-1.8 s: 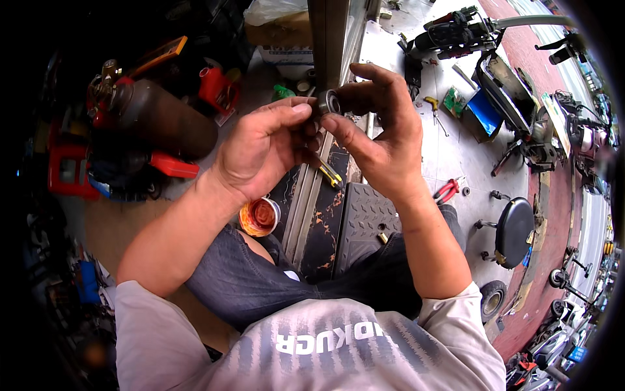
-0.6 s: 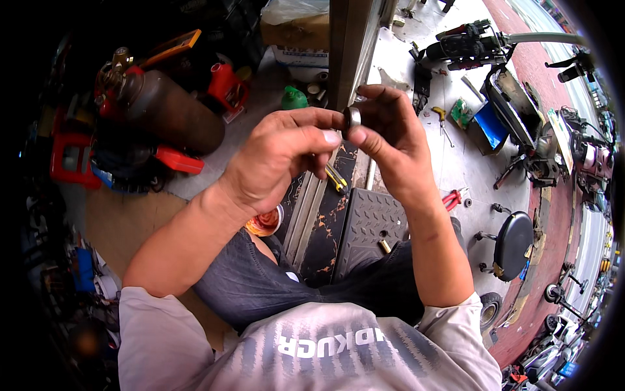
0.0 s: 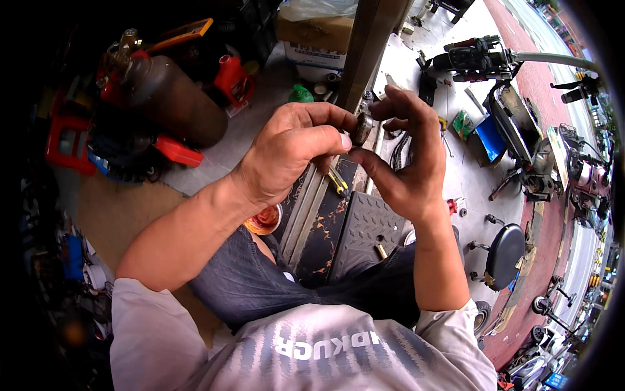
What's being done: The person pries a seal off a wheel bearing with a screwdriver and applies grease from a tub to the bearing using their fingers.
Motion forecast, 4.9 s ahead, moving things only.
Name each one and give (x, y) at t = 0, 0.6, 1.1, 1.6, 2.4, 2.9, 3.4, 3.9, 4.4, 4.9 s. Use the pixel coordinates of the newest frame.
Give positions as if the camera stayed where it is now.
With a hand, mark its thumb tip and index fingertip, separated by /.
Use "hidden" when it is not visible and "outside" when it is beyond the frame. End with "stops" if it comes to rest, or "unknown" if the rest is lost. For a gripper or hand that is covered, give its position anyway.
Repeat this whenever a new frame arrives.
round steel wheel bearing: (361, 130) (365, 135) (369, 135) (371, 132) (359, 135) (350, 134) (355, 134) (348, 135) (346, 142) (353, 128)
left hand: (345, 140)/(362, 132) (345, 158)/(362, 139) (347, 161)/(359, 141) (352, 160)/(359, 139) (345, 148)/(350, 143) (326, 107)/(341, 127) (336, 106)/(344, 126) (325, 107)/(346, 128) (330, 114)/(345, 136) (329, 108)/(349, 122)
right hand: (354, 148)/(390, 91) (375, 126)/(382, 101) (382, 128)/(373, 102) (397, 115)/(370, 101) (357, 141)/(369, 101) (342, 152)/(377, 96) (349, 156)/(374, 101) (371, 135)/(373, 105) (356, 140)/(362, 114) (366, 138)/(362, 105)

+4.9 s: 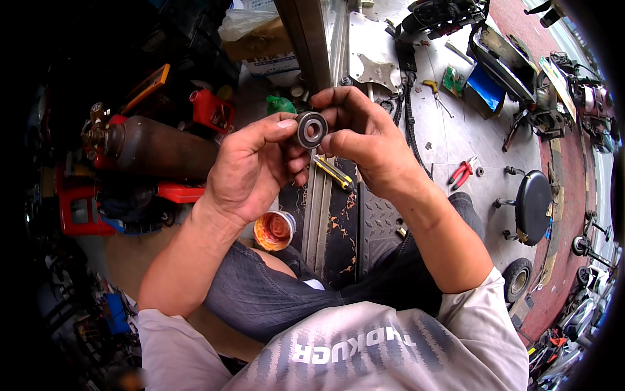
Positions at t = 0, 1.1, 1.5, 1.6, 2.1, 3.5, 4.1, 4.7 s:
round steel wheel bearing: (311, 130) (309, 129) (318, 118) (318, 113) (328, 120) (322, 135) hidden hidden
left hand: (279, 119)/(306, 125) (294, 135)/(293, 142) (292, 119)/(309, 115) (290, 122)/(312, 112) (314, 142)/(325, 123) (319, 177)/(317, 145) (378, 237)/(369, 219) (310, 357)/(294, 282)
right hand: (326, 137)/(317, 103) (322, 149)/(321, 100) (326, 139)/(325, 92) (326, 134)/(325, 89) (331, 114)/(329, 112) (333, 135)/(320, 113) (346, 163)/(350, 108) (337, 169)/(342, 113)

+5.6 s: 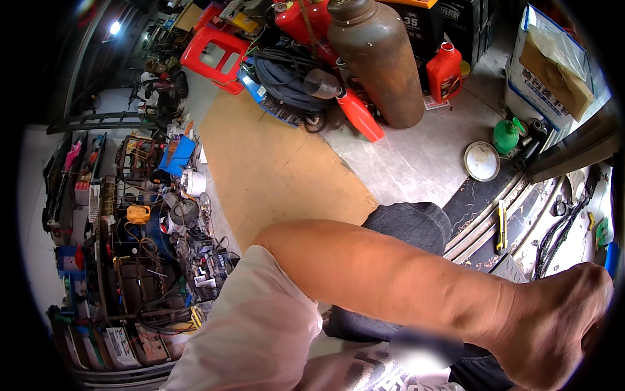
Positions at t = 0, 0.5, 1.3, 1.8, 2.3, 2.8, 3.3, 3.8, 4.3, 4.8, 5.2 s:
round steel wheel bearing: hidden hidden (594, 229) (570, 175) (566, 186) (582, 206) (591, 201) (594, 201) (593, 209) (590, 217) (589, 223)
yellow and black utility knife: (501, 226) (501, 226) (501, 226) (504, 212) (524, 210) (597, 264) (567, 260) (598, 267) (590, 287) stops

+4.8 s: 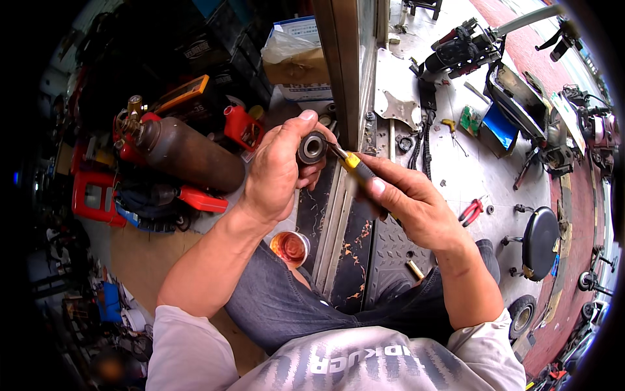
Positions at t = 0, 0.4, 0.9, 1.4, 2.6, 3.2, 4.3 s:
round steel wheel bearing: (311, 148) (314, 152) (321, 147) (318, 142) (319, 137) (318, 143) (324, 142)
left hand: (302, 110)/(330, 145) (306, 115)/(331, 151) (304, 116)/(338, 143) (298, 115)/(336, 136) (299, 110)/(334, 126) (302, 111)/(335, 137) (305, 109)/(338, 133)
right hand: (369, 183)/(353, 161) (369, 184)/(353, 164) (358, 192)/(360, 152) (353, 189)/(358, 140) (354, 185)/(359, 142) (359, 185)/(355, 152) (355, 186)/(358, 148)

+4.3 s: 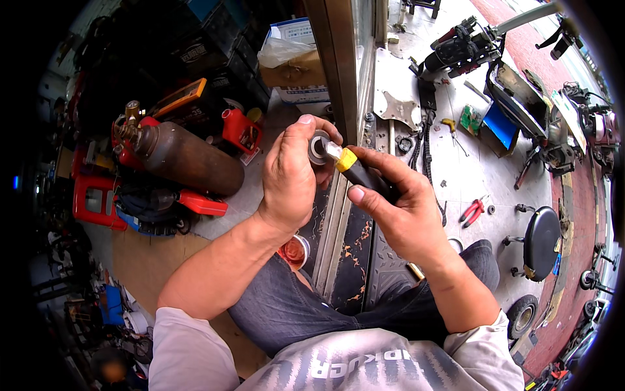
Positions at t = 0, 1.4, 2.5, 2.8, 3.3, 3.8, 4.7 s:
round steel wheel bearing: (319, 148) (293, 135) (303, 155) (302, 155) (309, 164) (305, 162) (297, 159)
thin black bearing seal ring: hidden hidden (328, 154) (334, 151) (340, 153) (343, 157) (366, 125)
yellow and black utility knife: (361, 172) (354, 224) (355, 248) stops
left hand: (300, 115)/(334, 139) (282, 100)/(308, 131) (303, 120)/(324, 151) (302, 125)/(339, 143) (319, 133)/(339, 151) (323, 136)/(346, 155) (283, 117)/(336, 150)
right hand: (352, 192)/(354, 154) (352, 203)/(356, 204) (346, 171)/(344, 162) (350, 168)/(350, 160) (348, 167)/(354, 154) (351, 164)/(356, 155) (372, 139)/(378, 134)

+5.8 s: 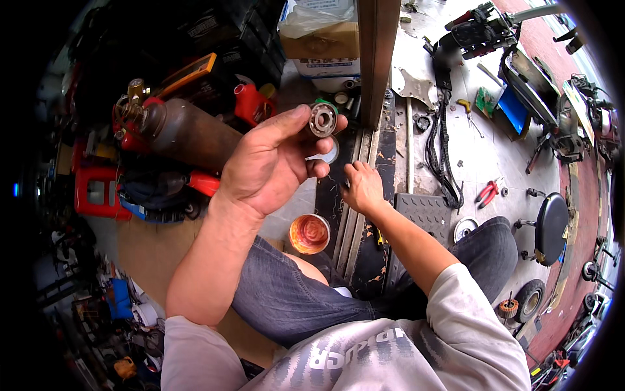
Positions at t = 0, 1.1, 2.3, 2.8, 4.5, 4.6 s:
round steel wheel bearing: (322, 119) hidden (299, 107) (339, 112) (371, 114) (371, 114)
left hand: (295, 101)/(328, 110) (263, 91)/(297, 99) (273, 92)/(304, 93) (311, 99)/(336, 105) (349, 105)/(361, 101) (348, 104)/(361, 102)
right hand: (347, 185)/(349, 174) (309, 249)/(313, 241) (328, 226)/(317, 212) (395, 175)/(380, 120) (398, 178)/(405, 108) (394, 181)/(403, 105)

